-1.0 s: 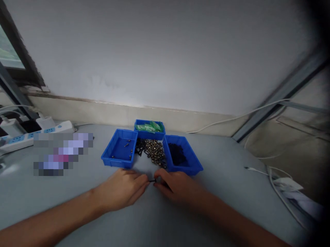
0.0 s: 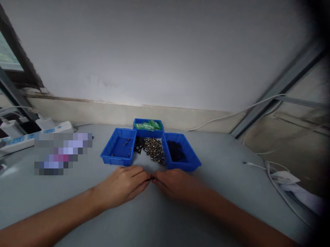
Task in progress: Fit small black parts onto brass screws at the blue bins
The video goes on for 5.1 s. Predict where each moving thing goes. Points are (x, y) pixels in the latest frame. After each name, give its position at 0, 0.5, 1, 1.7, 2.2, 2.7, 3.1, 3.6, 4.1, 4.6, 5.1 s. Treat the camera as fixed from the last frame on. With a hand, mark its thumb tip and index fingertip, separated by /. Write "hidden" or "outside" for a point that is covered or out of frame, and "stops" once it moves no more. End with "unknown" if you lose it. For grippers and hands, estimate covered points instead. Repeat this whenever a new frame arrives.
left hand: (147, 183)/(148, 182) (147, 186)/(145, 187) (149, 184)/(143, 184) (150, 190)/(150, 186) (147, 184)/(144, 185) (148, 187)/(150, 185) (148, 182)/(149, 179) (149, 186)/(150, 184) (146, 186)/(143, 189) (148, 188)/(152, 186) (146, 181)/(144, 183)

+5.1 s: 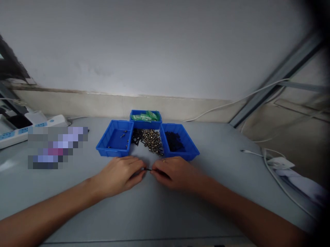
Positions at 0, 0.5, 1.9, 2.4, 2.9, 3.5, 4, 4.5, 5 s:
small black tube: (148, 169) (149, 170) (148, 166) (149, 167) (149, 171) (149, 171) (149, 170) (149, 166) (152, 158)
left hand: (144, 172)/(142, 175) (143, 174)/(142, 174) (143, 170)/(141, 172) (145, 170)/(142, 171) (146, 172)/(143, 176) (148, 183)/(151, 180) (146, 173)/(144, 175) (144, 168)/(142, 172) (143, 167)/(144, 161)
right hand: (154, 173)/(156, 175) (155, 174)/(155, 175) (153, 171)/(153, 170) (154, 172)/(155, 172) (151, 181)/(151, 174) (154, 179)/(156, 182) (153, 177)/(151, 174) (154, 170)/(154, 169) (167, 163)/(154, 165)

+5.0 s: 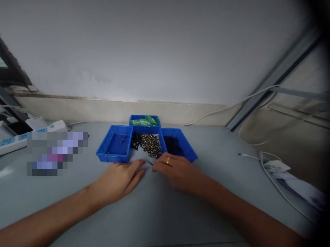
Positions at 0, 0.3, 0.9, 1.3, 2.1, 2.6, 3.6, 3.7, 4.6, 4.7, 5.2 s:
small black tube: hidden hidden hidden hidden (143, 176) (145, 176) (148, 175) stops
left hand: (142, 172)/(144, 166) (139, 173)/(137, 173) (136, 175)/(131, 180) (135, 175)/(132, 181) (137, 174)/(137, 174) (141, 177)/(139, 181) (145, 179)/(146, 179) (146, 182)/(147, 181) (144, 177)/(140, 177) stops
right hand: (166, 168)/(153, 170) (187, 144)/(170, 137) (138, 154)/(137, 153) (137, 150)/(136, 151) (150, 178)/(146, 180) (152, 178)/(148, 180) (152, 176)/(153, 181) (151, 177)/(153, 182) (151, 176)/(152, 176) stops

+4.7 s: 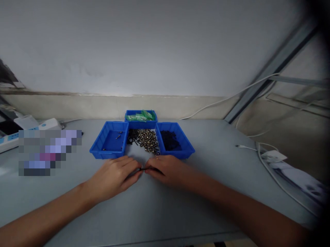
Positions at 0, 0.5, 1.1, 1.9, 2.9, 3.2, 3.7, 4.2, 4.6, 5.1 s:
small black tube: (145, 169) (145, 168) (143, 171) (142, 172) (146, 174) (145, 170) (143, 170) (145, 170) (146, 176) (144, 172)
left hand: (141, 174)/(138, 174) (139, 172)/(137, 173) (139, 176)/(136, 178) (138, 176)/(138, 178) (141, 178)/(140, 179) (140, 173)/(136, 176) (139, 173)/(136, 176) (141, 174)/(139, 175) (142, 179)/(142, 179) (141, 176)/(139, 177)
right hand: (148, 172)/(149, 173) (148, 171)/(149, 173) (148, 173)/(148, 174) (147, 173)/(149, 176) (149, 177)/(152, 178) (150, 173)/(149, 170) (150, 172)/(147, 170) (148, 173)/(149, 175) (145, 179)/(149, 179) (145, 176)/(149, 176)

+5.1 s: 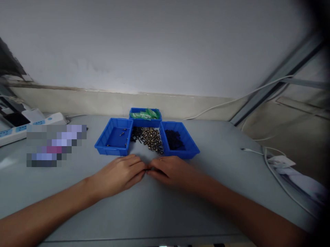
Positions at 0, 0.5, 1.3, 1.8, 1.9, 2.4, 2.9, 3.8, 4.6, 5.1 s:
left hand: (144, 174)/(142, 175) (143, 172)/(139, 173) (144, 173)/(149, 169) (130, 169)/(149, 162) (131, 168)/(149, 163) (144, 171)/(140, 172) (144, 172)/(139, 175) (142, 170)/(142, 170) (143, 171)/(141, 172) (146, 177)/(145, 176)
right hand: (149, 174)/(153, 174) (152, 168)/(154, 170) (152, 172)/(153, 174) (153, 168)/(156, 170) (154, 167)/(158, 169) (152, 170)/(153, 169) (152, 171)/(151, 171) (152, 169)/(154, 171) (153, 171)/(153, 174) (152, 173)/(153, 177)

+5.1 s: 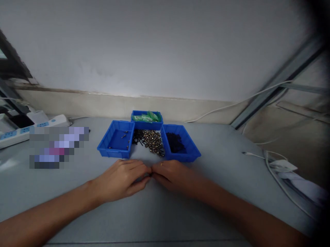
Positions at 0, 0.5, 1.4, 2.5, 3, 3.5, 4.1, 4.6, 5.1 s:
small black tube: (151, 174) (149, 170) (149, 171) (149, 169) (151, 173) (150, 176) (149, 172) (148, 169) (148, 165)
left hand: (148, 179)/(147, 179) (145, 175)/(140, 178) (147, 173)/(143, 174) (146, 174)/(141, 176) (148, 177)/(146, 178) (146, 178)/(144, 179) (148, 183)/(147, 182) (144, 173)/(143, 175) (144, 170)/(141, 173)
right hand: (154, 175)/(154, 180) (155, 172)/(152, 173) (154, 174)/(155, 177) (153, 172)/(154, 173) (153, 176)/(154, 178) (151, 180)/(151, 178) (154, 179)/(156, 184) (154, 176)/(152, 172) (153, 172)/(151, 168)

